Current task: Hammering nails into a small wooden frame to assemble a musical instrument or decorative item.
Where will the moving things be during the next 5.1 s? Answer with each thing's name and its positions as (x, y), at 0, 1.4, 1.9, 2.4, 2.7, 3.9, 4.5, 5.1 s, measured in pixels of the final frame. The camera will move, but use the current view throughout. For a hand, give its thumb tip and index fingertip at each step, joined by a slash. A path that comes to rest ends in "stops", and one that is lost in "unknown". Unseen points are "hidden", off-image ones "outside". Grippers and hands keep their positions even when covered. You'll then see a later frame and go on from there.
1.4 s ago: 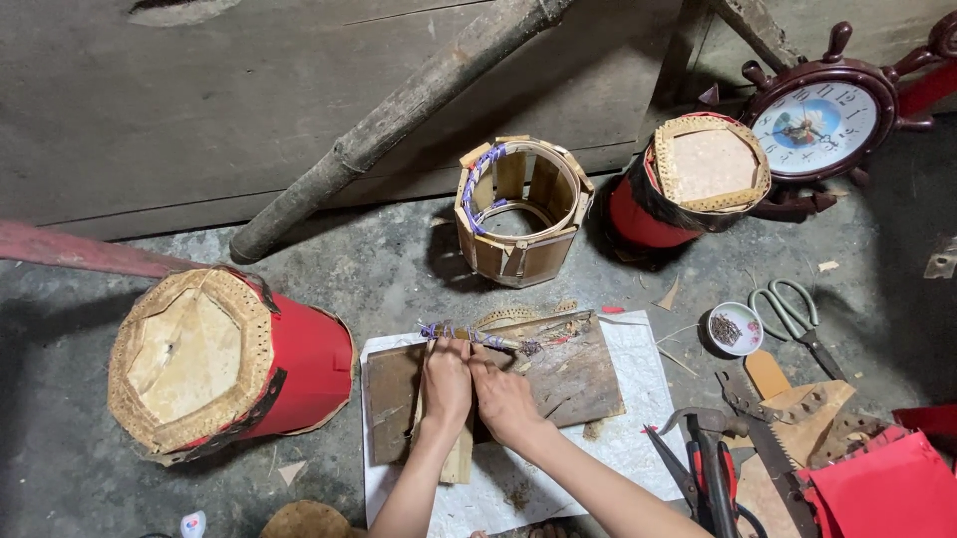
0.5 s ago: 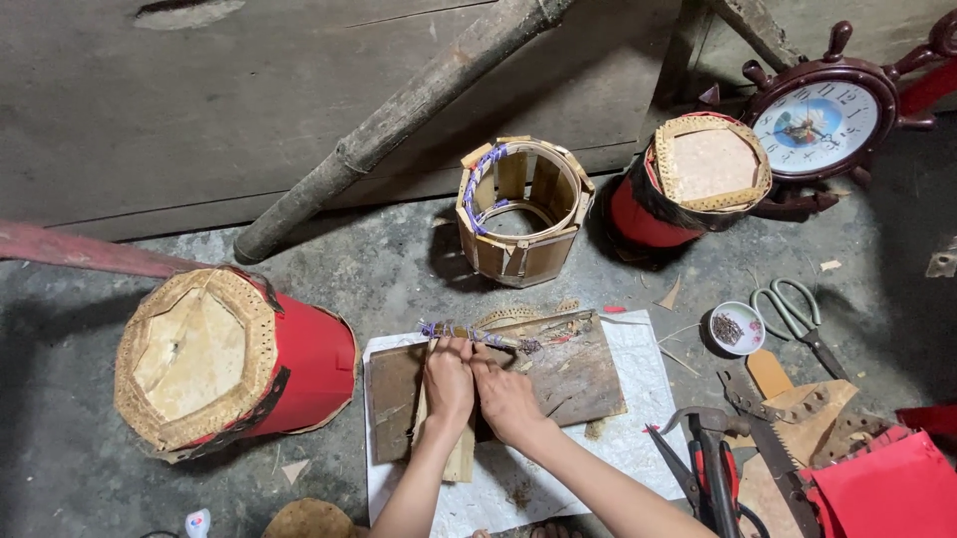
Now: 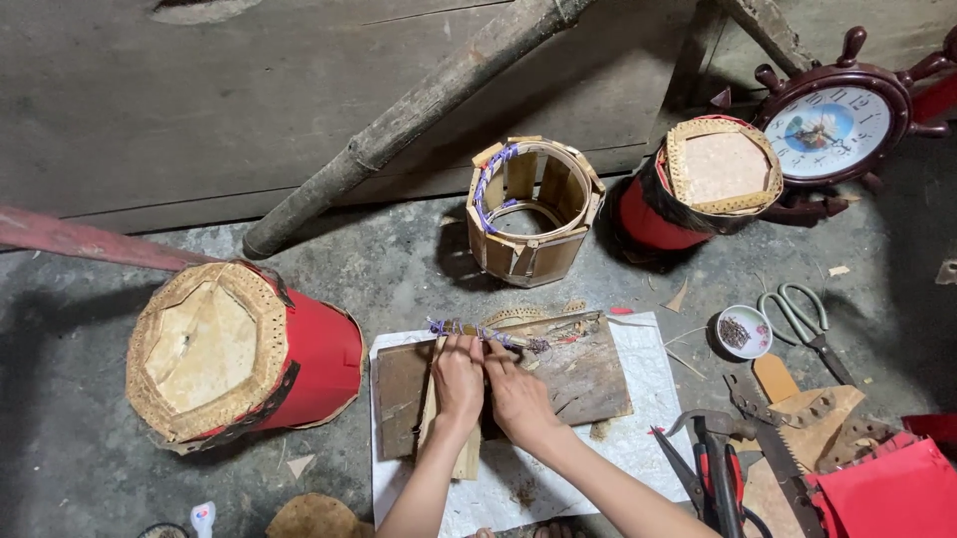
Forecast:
claw hammer with black handle: (719, 474) (724, 476) (671, 455) (606, 429) (662, 311) (545, 328) (546, 330) (562, 330)
right hand: (506, 392)/(487, 357) (722, 519)/(742, 504) unknown

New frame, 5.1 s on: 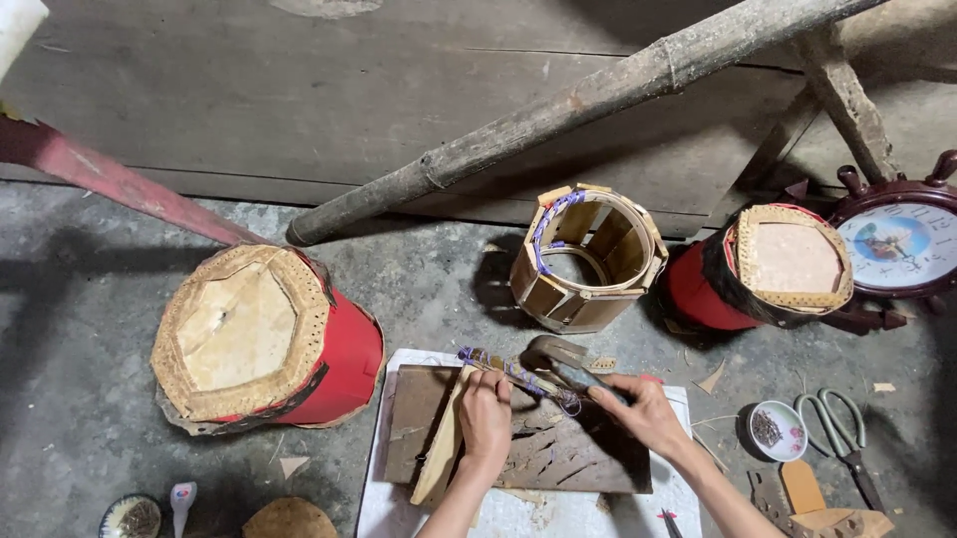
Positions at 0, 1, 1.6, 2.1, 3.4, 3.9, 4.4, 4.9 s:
claw hammer with black handle: (598, 387) (596, 499) (542, 452) (540, 447) (542, 446) (543, 446) (545, 449) (536, 447)
left hand: (500, 383)/(507, 383) (499, 389)/(507, 384) (499, 403)/(502, 379) (496, 406)/(499, 394) (479, 387)/(471, 385) (493, 371)/(470, 386) (491, 370)/(468, 383) (492, 371)/(471, 391)
right hand: (596, 395)/(588, 402) (593, 524)/(605, 510) (541, 475)/(547, 452) (539, 467)/(538, 446) (541, 466)/(541, 446) (541, 466)/(542, 444) (544, 469)/(548, 445) (536, 470)/(535, 450)

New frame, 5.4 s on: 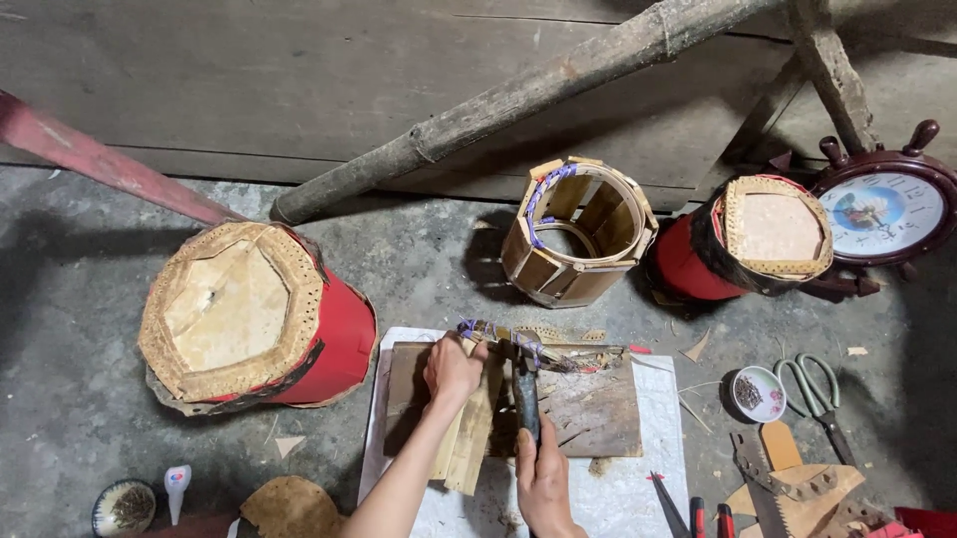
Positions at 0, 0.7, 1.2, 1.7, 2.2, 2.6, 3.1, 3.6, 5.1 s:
claw hammer with black handle: (528, 412) (529, 412) (526, 409) (532, 411) (536, 412) (576, 465) (628, 453) (620, 454) (645, 481)
purple-wrapped hoop with wooden slats: (487, 368) (488, 367) (490, 367) (491, 370) (492, 369) (496, 373) (495, 378) (494, 387) (526, 416)
left hand: (485, 344)/(463, 355) (484, 345)/(463, 357) (476, 357)/(460, 354) (478, 353)/(463, 356) (484, 350)/(463, 359) (488, 347)/(466, 351) (488, 354)/(496, 337) (499, 355)/(506, 340) (524, 371)/(524, 329)
right hand: (526, 434)/(535, 410) (526, 434)/(536, 410) (524, 430)/(529, 406) (529, 431)/(537, 407) (533, 433)/(540, 408) (573, 486)/(581, 462) (629, 482)/(642, 457) (623, 484)/(635, 456) (541, 374)/(525, 345)

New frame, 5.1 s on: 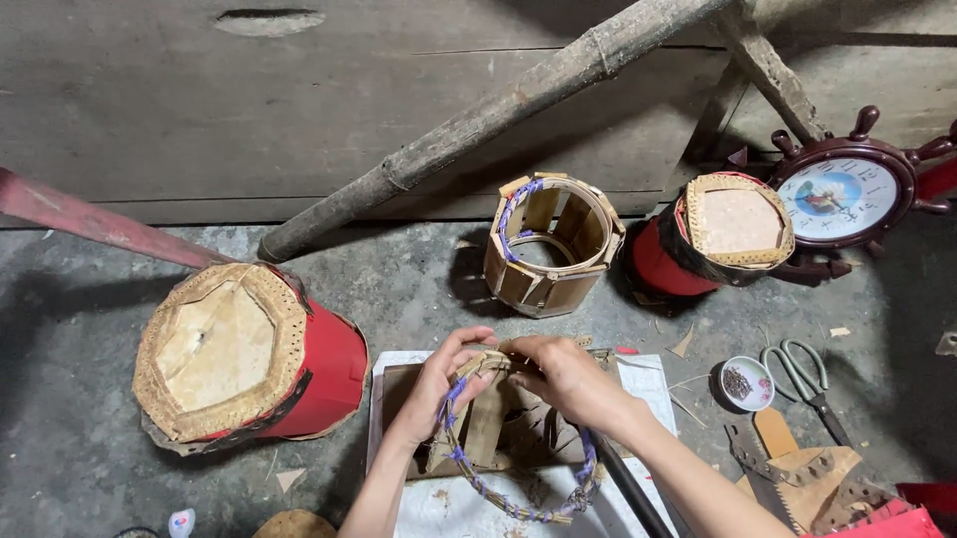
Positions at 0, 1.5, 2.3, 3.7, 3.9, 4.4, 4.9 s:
claw hammer with black handle: (618, 469) (618, 469) (618, 469) (613, 461) (612, 458) (623, 448) (595, 400)
purple-wrapped hoop with wooden slats: (501, 418) (501, 413) (498, 408) (500, 385) stops
left hand: (495, 376)/(493, 336) (505, 390)/(483, 391) (467, 409)/(463, 385) (451, 403)/(446, 379) (457, 392)/(448, 359) (464, 379)/(468, 349) (478, 376)/(484, 336)
right hand: (513, 378)/(495, 351) (507, 393)/(502, 359) (515, 388)/(507, 366) (616, 491)/(634, 464) (613, 500)/(635, 475) (622, 474)/(632, 460) (581, 413)/(579, 411)

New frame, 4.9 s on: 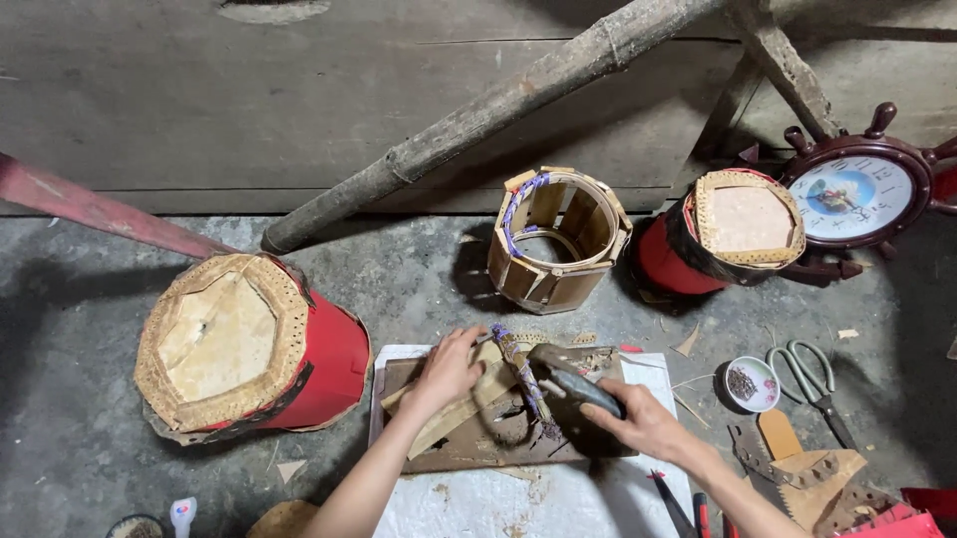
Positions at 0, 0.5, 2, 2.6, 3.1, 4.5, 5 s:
claw hammer with black handle: (601, 398) (586, 399) (603, 407) (629, 444) (632, 448) hidden (665, 492)
purple-wrapped hoop with wooden slats: (499, 378) (500, 377) (503, 375) (502, 378) (504, 405) (521, 480) (518, 478)
left hand: (483, 370)/(489, 330) (468, 392)/(477, 333) (475, 393)/(477, 333) (515, 355)/(492, 330) (478, 371)/(501, 346) (508, 423)/(514, 389) (510, 422)/(518, 391)
right hand: (586, 410)/(584, 408) (566, 406)/(571, 405) (584, 416)/(589, 402) (626, 460)/(640, 441) (619, 463)/(636, 436) (524, 430)/(527, 389) (521, 427)/(530, 389)

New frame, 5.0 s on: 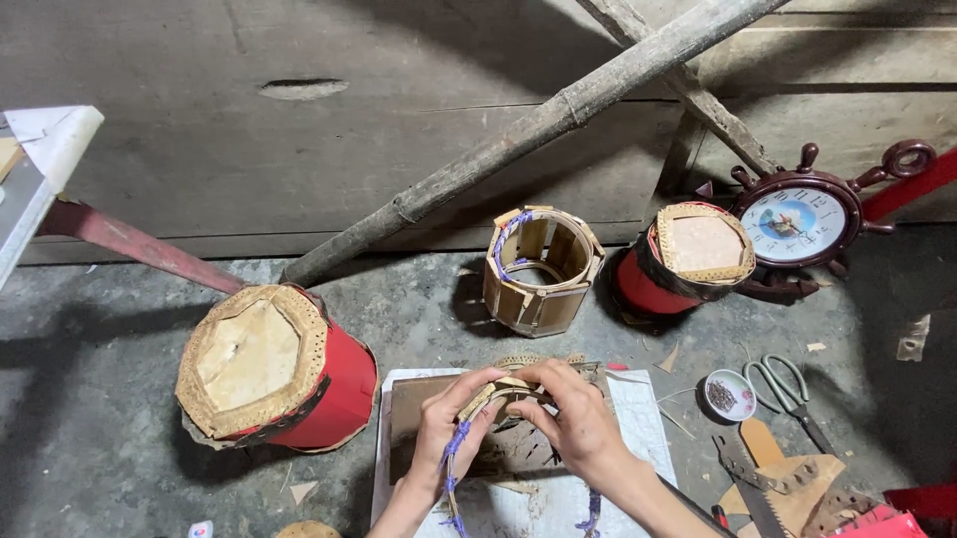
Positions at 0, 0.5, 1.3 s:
purple-wrapped hoop with wooden slats: (507, 448) (496, 434) (502, 422)
left hand: (499, 402)/(504, 375) (478, 382)/(475, 354) (496, 455)/(498, 411)
right hand: (509, 408)/(515, 377) (579, 394)/(561, 364) (529, 528)/(503, 490)

